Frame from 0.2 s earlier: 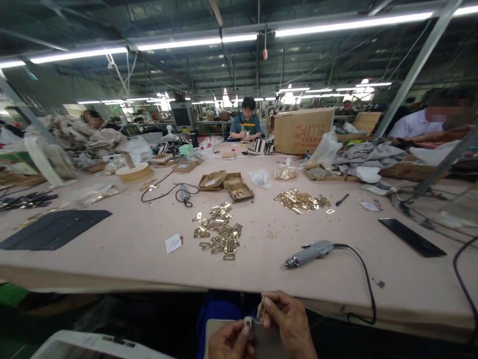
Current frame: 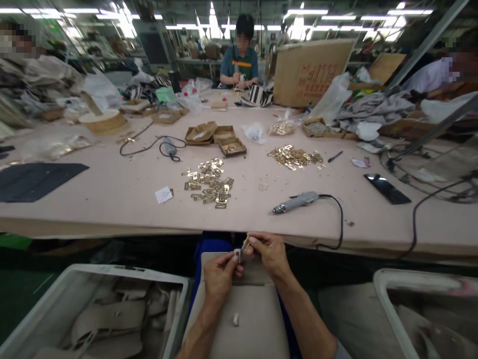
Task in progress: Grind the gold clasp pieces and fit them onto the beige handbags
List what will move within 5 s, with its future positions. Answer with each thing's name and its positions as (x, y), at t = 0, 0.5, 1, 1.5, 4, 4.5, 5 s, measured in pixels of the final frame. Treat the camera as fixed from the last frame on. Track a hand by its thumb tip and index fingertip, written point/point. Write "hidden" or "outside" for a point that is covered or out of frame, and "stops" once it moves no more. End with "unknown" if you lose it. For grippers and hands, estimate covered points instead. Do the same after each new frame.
beige handbag: (238, 311) (238, 319) (238, 321) (237, 321) hidden hidden (204, 302)
gold clasp plate: (246, 242) (243, 258) (241, 261) (241, 259) hidden hidden (241, 270)
right hand: (251, 242)/(248, 239) (245, 249)/(243, 246) (243, 253)/(238, 253) (242, 254)/(238, 254) unknown

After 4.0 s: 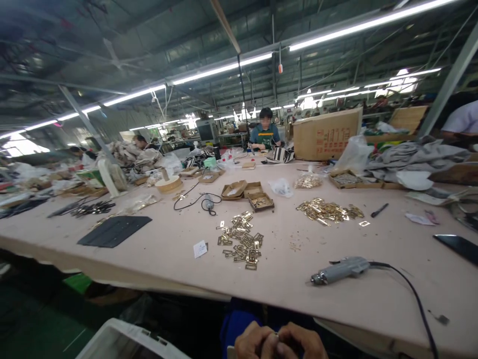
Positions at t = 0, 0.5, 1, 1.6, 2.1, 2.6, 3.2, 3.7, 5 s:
gold clasp plate: hidden hidden (276, 356) (275, 350) (276, 341) (277, 339) (274, 332) (269, 325) (269, 324)

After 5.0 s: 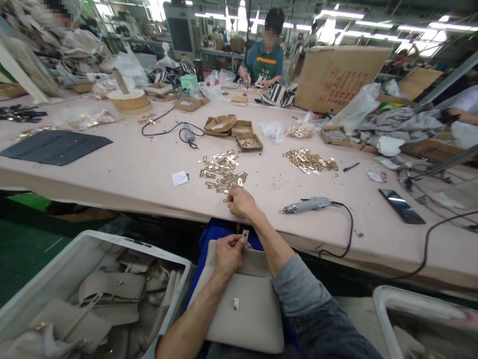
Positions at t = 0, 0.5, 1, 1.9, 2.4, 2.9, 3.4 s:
gold clasp plate: (245, 235) (244, 235) (244, 236) (243, 237) (244, 237) (244, 241) (245, 246)
gold rectangular clasp frame: (227, 200) (232, 202) (245, 231) (244, 234) (245, 235) (245, 239) (245, 244)
left hand: (248, 235)/(249, 241) (247, 236)/(249, 239) (246, 234)/(252, 233) (245, 240)/(251, 234) (245, 240)/(248, 232) (245, 242)/(249, 237) (246, 245)/(251, 242)
right hand: (230, 203)/(229, 202) (234, 204)/(234, 206) (247, 228)/(245, 228) (246, 231)/(244, 230) (247, 232)/(244, 229) (250, 235)/(245, 233) (249, 240)/(242, 236)

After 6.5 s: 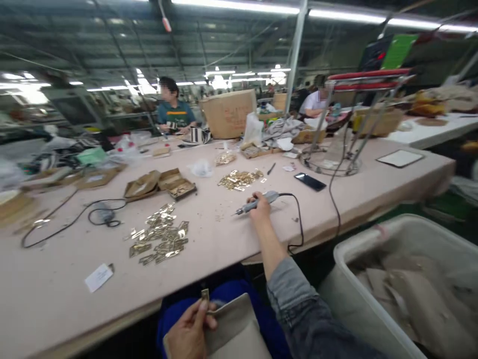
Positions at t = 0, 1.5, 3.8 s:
grey electric rotary tool: (258, 202) (249, 200) (237, 247)
beige handbag: hidden (223, 322) outside
gold clasp plate: hidden (202, 294) (212, 289)
gold rectangular clasp frame: hidden (202, 293) (212, 286)
right hand: (255, 190)/(258, 195) (249, 192)/(253, 193) (230, 239)/(237, 234)

